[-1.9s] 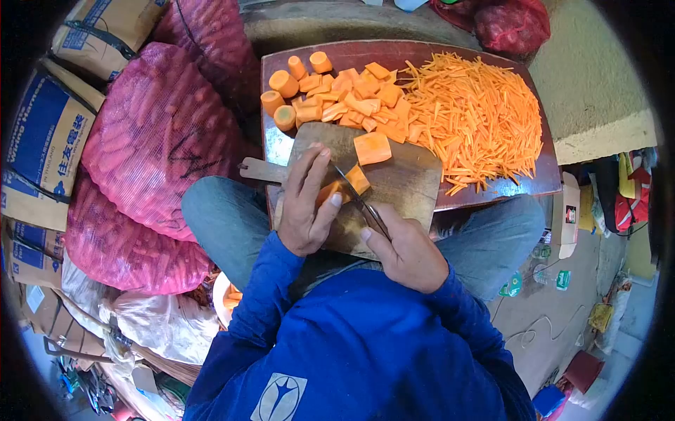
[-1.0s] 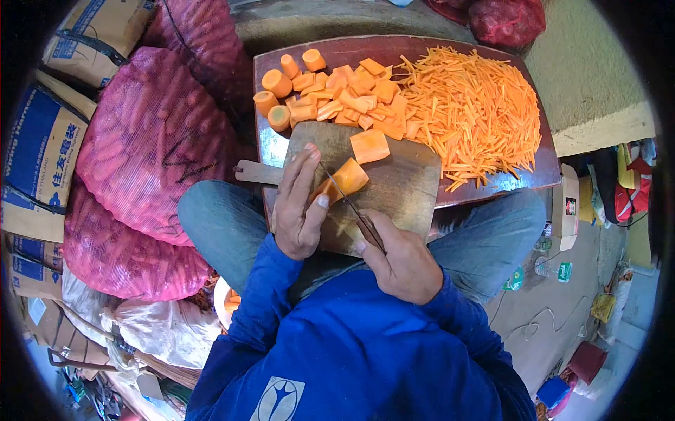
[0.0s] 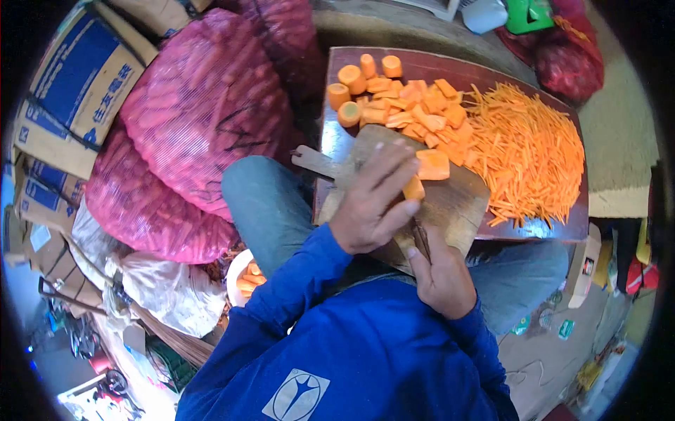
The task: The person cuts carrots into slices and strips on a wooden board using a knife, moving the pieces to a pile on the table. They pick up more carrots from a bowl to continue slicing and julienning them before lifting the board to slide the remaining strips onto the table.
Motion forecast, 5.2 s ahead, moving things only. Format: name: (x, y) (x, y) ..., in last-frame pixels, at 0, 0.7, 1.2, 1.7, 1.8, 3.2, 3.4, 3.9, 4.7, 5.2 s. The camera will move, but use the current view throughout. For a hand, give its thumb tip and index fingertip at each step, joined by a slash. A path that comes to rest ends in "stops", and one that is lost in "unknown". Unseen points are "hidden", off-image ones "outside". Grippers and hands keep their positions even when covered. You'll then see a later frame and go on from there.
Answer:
cleaver with wooden handle: (413, 219) (413, 215) (472, 153) (450, 181) (444, 182) hidden (446, 181) (442, 182) stops
medium carrot chunk: (413, 188) (420, 194) (426, 203) (406, 186) (402, 184) (382, 159) (347, 119) (346, 137) stops
left hand: (410, 205)/(416, 161) (409, 192)/(404, 154) (428, 226)/(426, 178) (405, 198)/(412, 163) (400, 197)/(406, 163) (391, 175)/(381, 139) (352, 133)/(335, 106) (356, 146)/(336, 122) (347, 146)/(332, 131) (336, 110)/(330, 119)
right hand: (410, 251)/(416, 225) (409, 237)/(415, 222) (479, 188)/(473, 178) (482, 198)/(456, 193) (478, 198)/(453, 193) unknown

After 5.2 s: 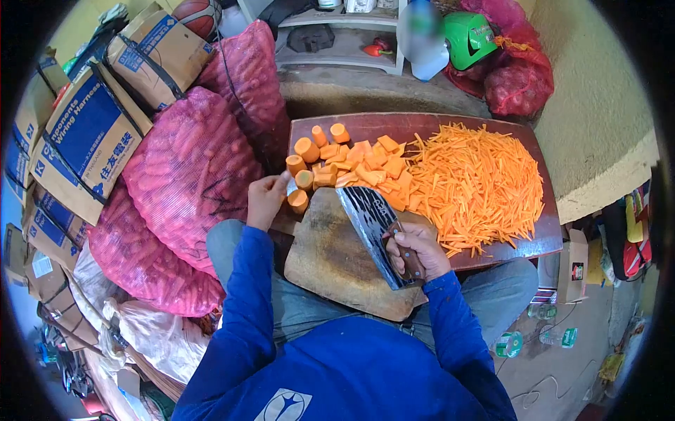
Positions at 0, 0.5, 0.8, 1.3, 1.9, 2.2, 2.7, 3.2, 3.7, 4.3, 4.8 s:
cleaver with wooden handle: (377, 229) (376, 229) (374, 229) (375, 230) (373, 232) (370, 233) (372, 233) (370, 232) (370, 232) (370, 233) (379, 254)
tapered carrot piece: hidden (289, 187) (285, 185) (287, 185) (303, 179) (308, 178) (304, 179) (307, 181) (306, 180) (300, 182) (298, 180)
left hand: (292, 178)/(291, 185) (281, 175)/(279, 165) (287, 188)/(282, 170) (289, 185)/(281, 171) (300, 177)/(292, 170) (297, 174)/(295, 168) (305, 188)/(284, 156) (310, 190)/(286, 152) (309, 184)/(284, 150) (293, 169)/(282, 153) (343, 200)/(342, 186)
right hand: (398, 234)/(387, 236) (397, 233)/(386, 238) (397, 234)/(386, 237) (396, 233)/(386, 236) (394, 234)/(383, 239) (392, 236)/(382, 240) (392, 234)/(381, 239) (390, 233)/(381, 239) (391, 234)/(380, 238) (389, 235)/(380, 238) (401, 277)/(395, 267)

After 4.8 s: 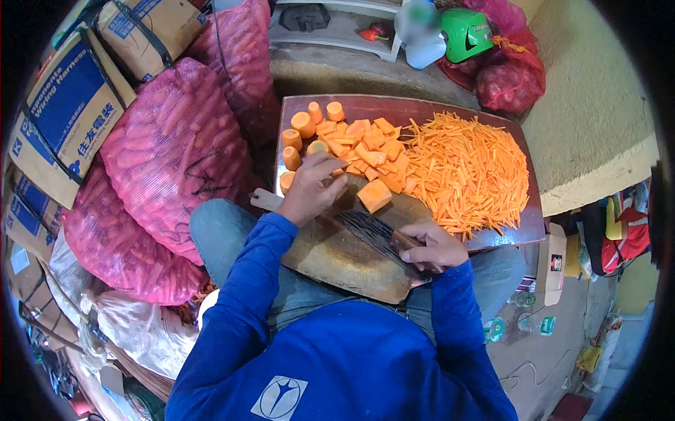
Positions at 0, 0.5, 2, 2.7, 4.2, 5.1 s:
cleaver with wooden handle: (380, 236) (428, 195) (398, 219) (393, 236) (387, 232) (382, 226)
thick carrot chunk: (374, 195) (378, 195) (359, 216) (352, 214) stops
left hand: (343, 179)/(343, 164) (379, 212)/(381, 179) (360, 239)/(360, 222) (350, 235)/(357, 216) stops
right hand: (403, 258)/(395, 249) (450, 202)/(438, 202) (411, 250)/(411, 227) (406, 274)/(410, 241) (404, 272)/(411, 247) (400, 263)/(405, 237)

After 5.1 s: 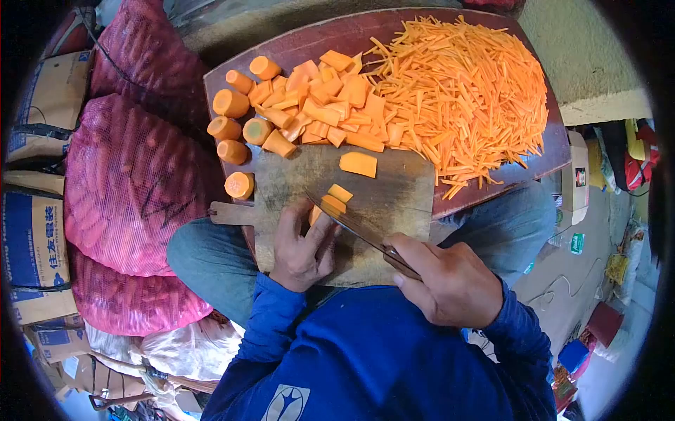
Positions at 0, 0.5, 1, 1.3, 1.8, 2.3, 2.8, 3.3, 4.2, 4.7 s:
cleaver with wooden handle: (361, 234) (352, 228) (352, 235) (353, 240) (343, 213) (347, 237) (338, 220) (337, 239) stops
left hand: (332, 228)/(332, 208) (334, 229)/(333, 210) (330, 230)/(329, 213) (326, 237)/(325, 211) (334, 230)/(327, 219) (330, 234)/(324, 215) (329, 234)/(327, 221) (321, 237)/(324, 216) (315, 240)/(320, 226) (314, 246)/(318, 226)
right hand: (397, 282)/(397, 245) (378, 270)/(381, 241) (389, 285)/(382, 246) (388, 289)/(390, 259) (371, 254)/(371, 226) (381, 286)/(382, 250) (369, 259)/(373, 231) (378, 287)/(373, 255) (374, 289)/(374, 261) (365, 281)/(371, 256)

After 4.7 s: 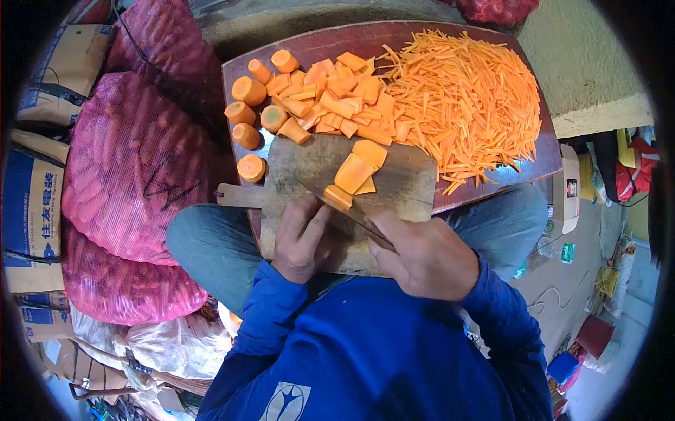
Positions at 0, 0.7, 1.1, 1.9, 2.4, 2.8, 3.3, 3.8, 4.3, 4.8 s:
cleaver with wooden handle: (348, 214) (342, 210) (341, 217) (337, 213) (333, 224) (338, 211) (337, 223) (335, 223) (335, 226) (339, 215)
left hand: (322, 228)/(331, 205) (324, 229)/(331, 207) (321, 230)/(323, 206) (316, 228)/(320, 209) stops
right hand: (376, 255)/(383, 231) (364, 247)/(367, 224) (376, 261)/(381, 239) (366, 251)/(371, 227) (368, 270)/(368, 241) (363, 240)/(368, 219) (369, 261)/(375, 240) (365, 263)/(372, 240) (365, 263)/(374, 244) (363, 247)/(370, 230)

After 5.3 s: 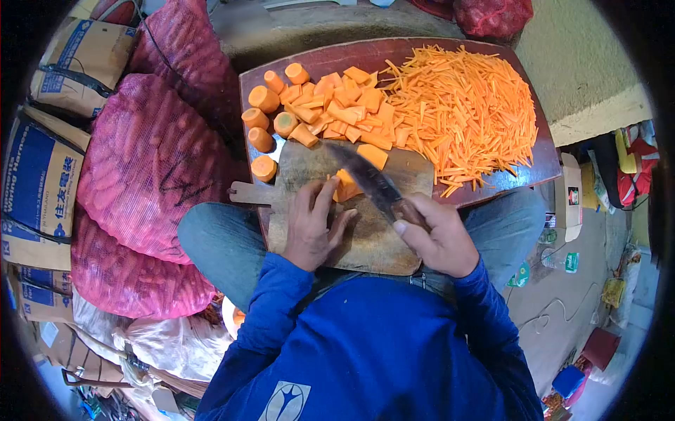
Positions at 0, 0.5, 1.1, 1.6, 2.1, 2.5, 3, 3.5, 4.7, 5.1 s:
cleaver with wooden handle: (376, 187) (419, 215) (407, 188) (417, 180) (423, 176) (407, 188) (408, 190) (407, 188) stops
thick carrot chunk: (346, 186) (358, 174) (362, 130) (366, 109) (359, 109) stops
small carrot sliver: hidden hidden (362, 181) (362, 181) (355, 178) (351, 181) hidden hidden (337, 154) (337, 154)
left hand: (345, 212)/(335, 181) (356, 199)/(350, 162) (361, 152)/(359, 116) (366, 127)/(363, 93) (359, 186)/(358, 162) (350, 189)/(348, 173) (345, 154)/(342, 153) (348, 166)/(366, 144) (355, 171)/(337, 137) (349, 169)/(337, 126)
right hand: (397, 228)/(397, 210) (434, 236)/(429, 236) (419, 194)/(416, 201) (432, 184)/(426, 193) (442, 182)/(430, 180) (431, 196)/(424, 197) (428, 198)/(416, 192) (424, 198)/(420, 196) (424, 196)/(417, 192) (427, 191)/(416, 188)

